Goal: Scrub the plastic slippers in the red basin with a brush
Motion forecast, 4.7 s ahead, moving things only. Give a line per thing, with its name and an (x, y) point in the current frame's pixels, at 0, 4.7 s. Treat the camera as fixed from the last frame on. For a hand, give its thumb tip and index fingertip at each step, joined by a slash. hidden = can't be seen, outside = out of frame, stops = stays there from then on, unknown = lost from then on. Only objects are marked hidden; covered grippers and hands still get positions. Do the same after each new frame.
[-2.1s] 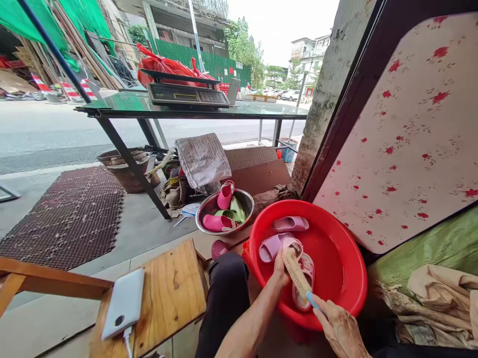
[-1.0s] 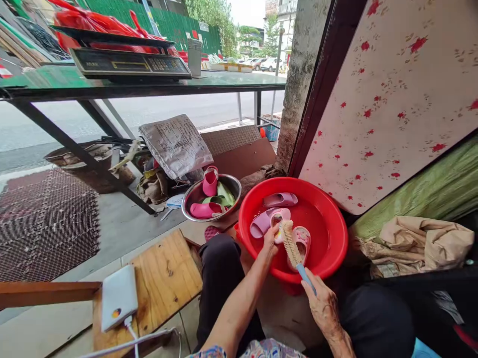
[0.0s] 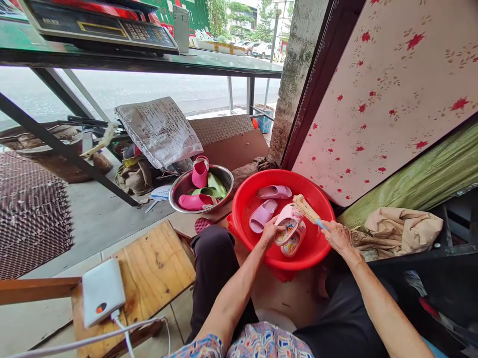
wooden scrub brush with blue handle: (309, 212) (282, 235)
light pink slipper with cartoon insole: (287, 224) (274, 217)
left hand: (286, 229)/(285, 215) (268, 215)/(275, 218)
right hand: (322, 230)/(318, 223) (297, 253)/(295, 251)

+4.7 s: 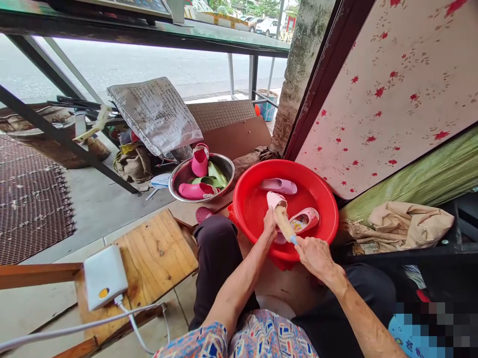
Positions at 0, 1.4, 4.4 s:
wooden scrub brush with blue handle: (286, 227) (305, 222) (278, 210)
light pink slipper with cartoon insole: (277, 209) (272, 208) (266, 205)
left hand: (272, 206)/(278, 210) (270, 207)/(260, 202) (271, 207)/(267, 210)
right hand: (301, 246)/(298, 244) (311, 231)/(314, 232) (295, 226)/(290, 221)

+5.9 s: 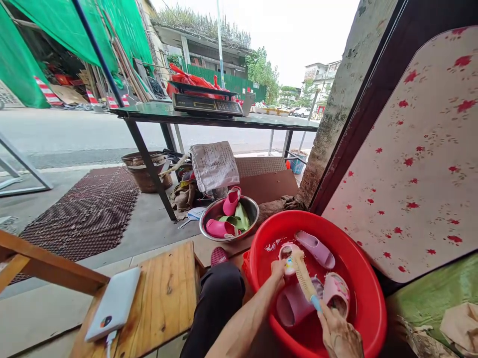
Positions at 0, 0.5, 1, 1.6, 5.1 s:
wooden scrub brush with blue handle: (306, 281) (323, 259) (336, 267) (335, 265) (321, 293)
light pink slipper with cartoon insole: (289, 258) (299, 266) (304, 269) (307, 275) hidden
left hand: (290, 259)/(289, 264) (295, 267)/(298, 274) (300, 269)/(303, 261) (304, 269)/(306, 267) unknown
right hand: (324, 311)/(315, 301) (339, 281)/(333, 279) (358, 298)/(352, 287) (349, 290)/(344, 281) (350, 331)/(339, 319)

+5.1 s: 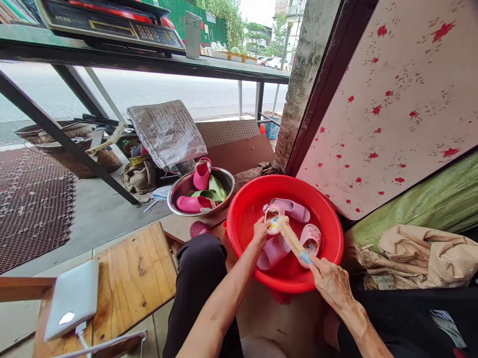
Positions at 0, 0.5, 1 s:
wooden scrub brush with blue handle: (294, 243) (310, 217) (308, 232)
right hand: (316, 264)/(308, 257) (318, 232)/(316, 230) (321, 251)/(318, 243)

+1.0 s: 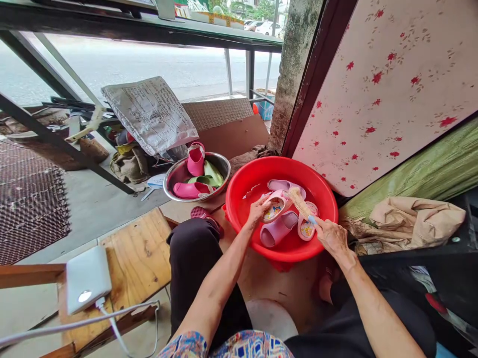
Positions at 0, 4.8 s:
wooden scrub brush with blue handle: (303, 209) (296, 220)
right hand: (315, 225)/(312, 218) (306, 231)/(304, 233)

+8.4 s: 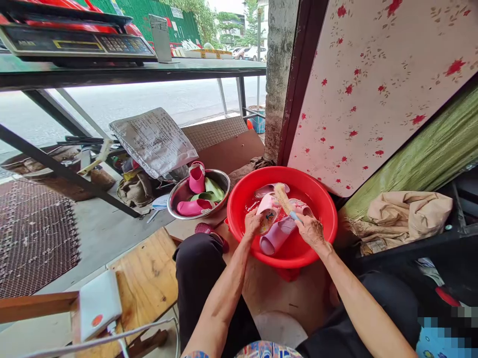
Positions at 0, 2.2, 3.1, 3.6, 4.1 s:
wooden scrub brush with blue handle: (286, 205) (294, 216) (288, 228) (287, 221) (292, 233)
left hand: (266, 212)/(265, 211) (276, 211)/(273, 210) (275, 222)/(268, 211) unknown
right hand: (297, 221)/(293, 216) (313, 241)/(308, 233) (304, 242)/(298, 236) (297, 231)/(293, 227) (316, 243)/(308, 240)

